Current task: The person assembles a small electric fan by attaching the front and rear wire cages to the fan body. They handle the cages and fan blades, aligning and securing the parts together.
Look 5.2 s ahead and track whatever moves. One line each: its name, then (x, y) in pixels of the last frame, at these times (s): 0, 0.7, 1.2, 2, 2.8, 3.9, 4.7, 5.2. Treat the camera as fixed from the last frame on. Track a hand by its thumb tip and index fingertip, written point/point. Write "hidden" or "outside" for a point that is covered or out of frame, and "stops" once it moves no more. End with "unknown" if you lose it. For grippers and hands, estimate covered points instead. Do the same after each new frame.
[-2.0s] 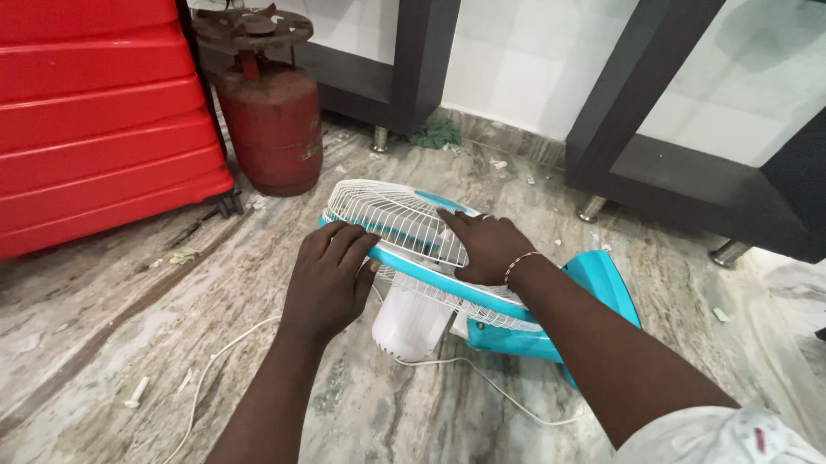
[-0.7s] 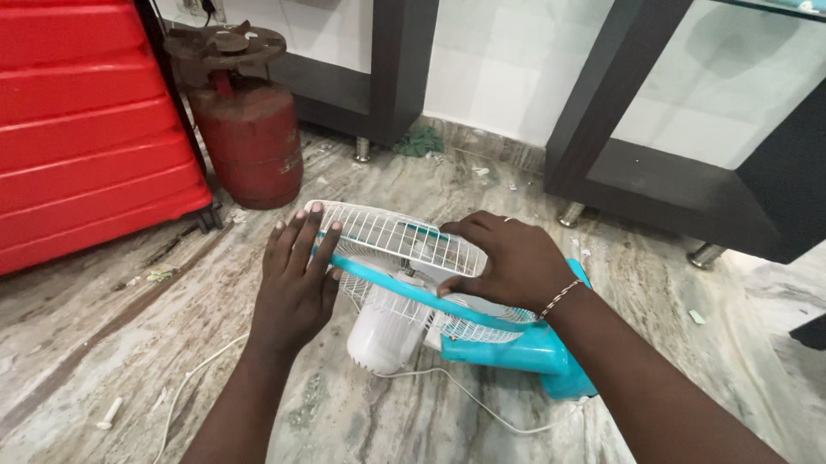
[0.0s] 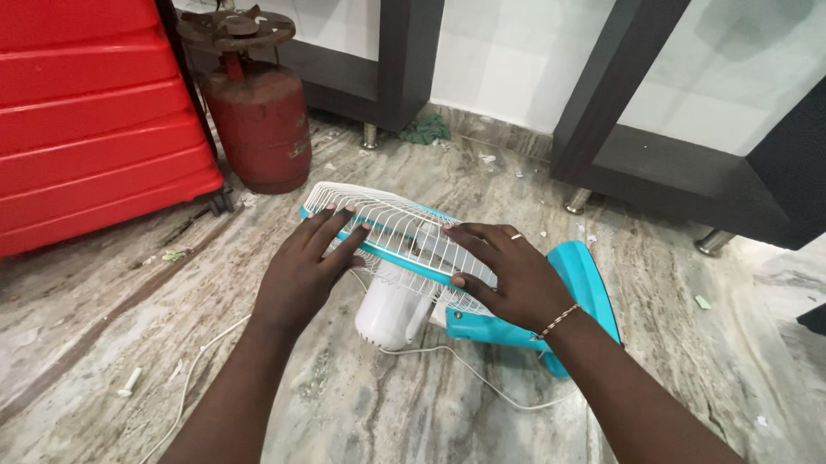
turquoise plastic rim ring: (407, 263) (415, 279) (398, 341) (430, 314) (412, 264) (410, 254) (414, 262) (417, 265)
left hand: (355, 262)/(364, 232) (368, 282)/(383, 263) (372, 286)/(384, 269) (384, 322)/(408, 302) (377, 266)/(383, 246) (360, 232)/(349, 205) (363, 238)/(349, 228) (360, 232)/(340, 229)
right hand: (450, 281)/(447, 230) (449, 274)/(446, 228) (447, 275)/(443, 226) (447, 272)/(444, 223) (447, 296)/(448, 264) (469, 262)/(467, 261) (430, 250)/(435, 210) (472, 281)/(438, 212)

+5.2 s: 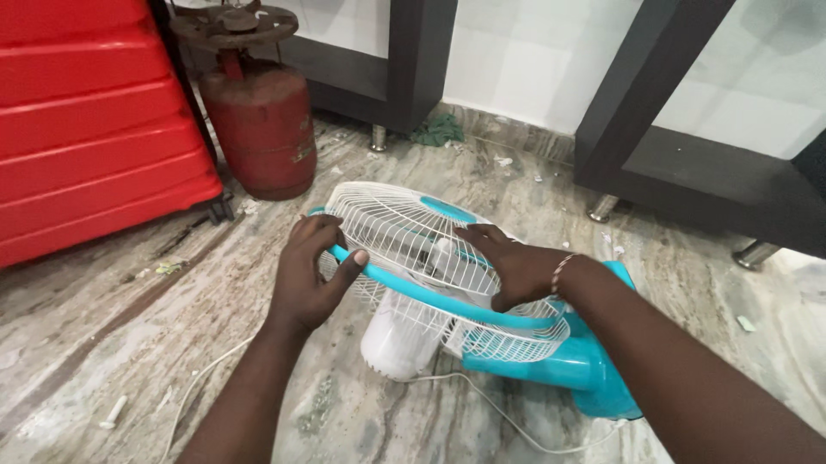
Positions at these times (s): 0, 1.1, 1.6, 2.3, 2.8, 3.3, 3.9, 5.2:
white front wire cage with turquoise hub: (426, 235) (491, 140) (479, 185) (444, 253) (430, 253) (439, 262) (439, 275) (426, 269)
turquoise plastic rim ring: (432, 298) (445, 285) (450, 280) (425, 305) (431, 289) (440, 297) (439, 303) (427, 300)
turquoise and white fan body with rear cage and blades: (465, 342) (483, 332) (485, 329) (465, 338) stops
left hand: (366, 259)/(343, 254) (365, 257)/(346, 252) (368, 260)/(353, 253) (372, 269)/(328, 244) (374, 247)/(330, 235) (376, 250)/(341, 239) (374, 271)/(343, 252) (365, 289)/(342, 249)
right hand: (496, 312)/(456, 229) (600, 142)/(592, 111) (584, 203)/(573, 166) (521, 347)/(529, 259) (509, 345)/(517, 278) (516, 339)/(528, 279) (518, 341)/(524, 285) (516, 343)/(521, 286)

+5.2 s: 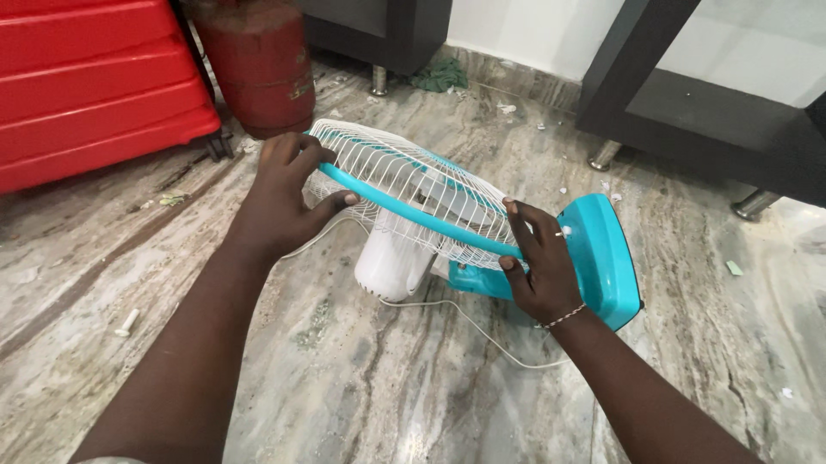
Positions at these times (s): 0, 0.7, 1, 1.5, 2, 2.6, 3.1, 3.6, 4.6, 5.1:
white front wire cage with turquoise hub: (416, 183) (413, 185) (411, 187) (429, 184) (437, 186) (434, 184) (424, 198) (407, 227) (404, 238) (399, 248)
turquoise plastic rim ring: (416, 214) (415, 211) (412, 215) (428, 216) (432, 221) (424, 223) (412, 248) (395, 262) (396, 265) (392, 276)
turquoise and white fan body with rear cage and blades: (452, 263) (447, 268) (440, 270) (448, 267) (456, 270) (455, 260) (452, 278) (450, 322) (444, 334) (441, 338)
left hand: (355, 202)/(333, 162) (339, 184)/(330, 165) (340, 185)/(331, 166) (339, 185)/(332, 166) (339, 185)/(332, 166) (337, 185)/(328, 168) (312, 246)/(304, 219) (259, 324)/(250, 293) (225, 267)/(211, 237) (222, 273)/(226, 268)
right hand: (499, 257)/(508, 203) (491, 249)/(486, 222) (486, 255)/(485, 234) (524, 267)/(542, 241) (544, 265)/(562, 252) (559, 221)/(545, 228) (557, 251)/(544, 246) (555, 274)/(537, 270) (546, 277)/(529, 272) (551, 284)/(547, 294)

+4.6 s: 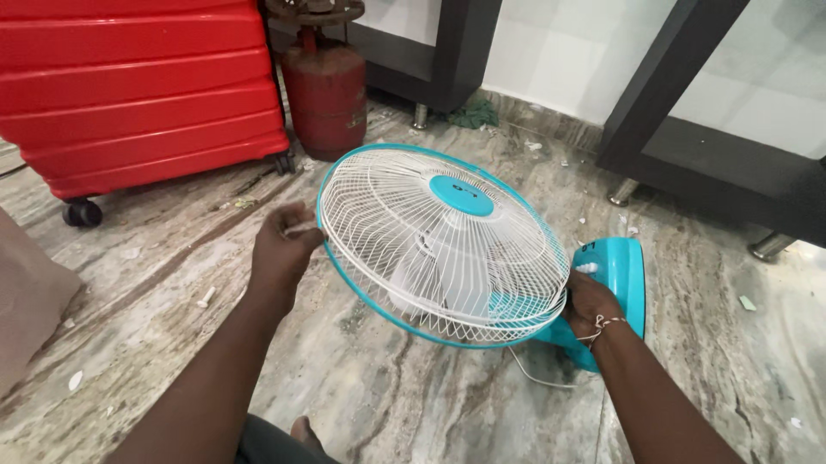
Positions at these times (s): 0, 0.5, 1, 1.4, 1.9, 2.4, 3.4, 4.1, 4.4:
white front wire cage with turquoise hub: (449, 226) (443, 234) (443, 242) (439, 241) (445, 239) (440, 250) (441, 251) (430, 255) (431, 256)
turquoise plastic rim ring: (441, 247) (437, 257) (435, 264) (434, 263) (436, 261) (432, 282) (437, 283) (423, 285) (423, 285)
turquoise and white fan body with rear cage and blades: (480, 296) (479, 303) (482, 320) (481, 325) (484, 314) (471, 303) (488, 274) stops
left hand: (321, 231)/(310, 210) (311, 241)/(312, 239) (309, 249)/(305, 256) (305, 236)/(306, 257) (306, 207)/(290, 230) (315, 191)/(320, 204) (351, 157)/(362, 171) (313, 171)/(332, 188) (305, 176)/(326, 192)
right hand: (563, 270)/(549, 267) (568, 276)/(564, 284) (569, 284)/(568, 283) (562, 285)/(558, 289) (561, 297)/(559, 304) (558, 310)/(556, 306) (561, 332)/(562, 323) (561, 306)/(562, 290) (560, 301)/(562, 288)

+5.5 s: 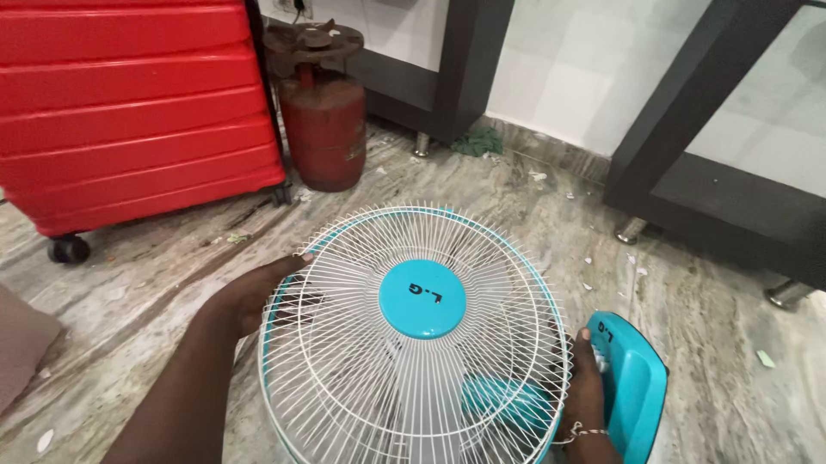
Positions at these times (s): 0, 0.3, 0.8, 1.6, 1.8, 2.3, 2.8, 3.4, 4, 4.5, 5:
white front wire cage with turquoise hub: (421, 322) (418, 326) (422, 319) (428, 315) (427, 316) (429, 315) (434, 312) (437, 307) (493, 275) hidden (506, 346)
turquoise plastic rim ring: (416, 348) (412, 359) (416, 356) (419, 366) (421, 353) (423, 352) (425, 359) (434, 354) (497, 347) hidden (527, 340)
left hand: (304, 260)/(320, 276) (296, 263)/(313, 280) (302, 252)/(319, 265) (310, 252)/(321, 269) (311, 252)/(321, 269) (309, 250)/(319, 260) (308, 251)/(320, 263) (312, 254)/(313, 264) (263, 226)/(278, 215) unknown
right hand: (581, 337)/(550, 338) (562, 317)/(538, 317) (557, 305)/(534, 305) (543, 340)/(541, 314) (565, 316)/(547, 311) (569, 312)/(544, 310) (562, 305)/(537, 305) (572, 288)/(543, 295) (778, 231)/(735, 235) unknown

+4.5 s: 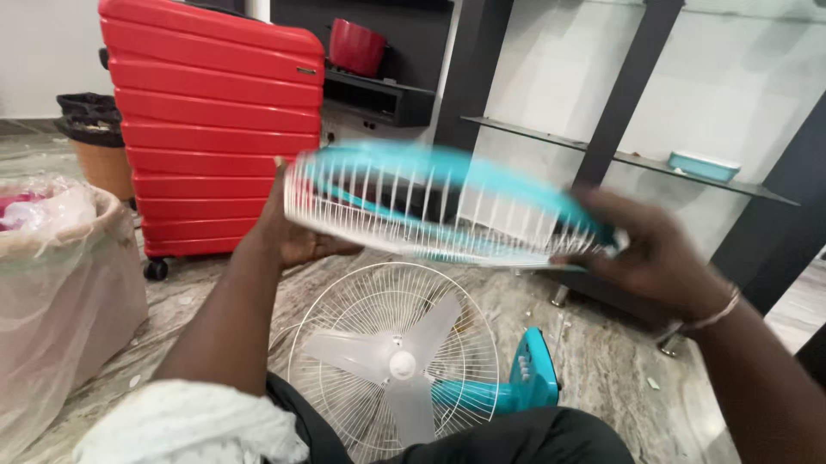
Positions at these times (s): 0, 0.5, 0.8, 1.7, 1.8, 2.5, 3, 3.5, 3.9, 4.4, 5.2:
white front wire cage with turquoise hub: (439, 222) (439, 273) (459, 357) (410, 339) (418, 318) (401, 254) (268, 322) (242, 349) (243, 336) (254, 324) (254, 338)
turquoise plastic rim ring: (452, 187) (446, 271) (482, 366) (413, 343) (417, 326) (415, 278) (266, 319) (239, 355) (243, 339) (255, 325) (257, 340)
left hand: (280, 161)/(342, 193) (324, 240)/(327, 247) (353, 292)/(361, 291) (345, 303)/(352, 306) (349, 295)/(356, 293) (331, 268)/(352, 276) (177, 334)/(192, 350) (144, 390)/(132, 406) (149, 368)/(140, 382) (189, 354)/(180, 363) (171, 371)/(159, 391)
right hand: (563, 257)/(555, 204) (547, 351)/(537, 326) (605, 330)/(614, 317) (477, 307)/(477, 319) (487, 301)/(487, 311) (474, 286)/(467, 288) (351, 314)/(354, 317) (323, 332)/(332, 342) (327, 320)/(333, 327) (334, 322)/(338, 323) (340, 336)/(342, 332)

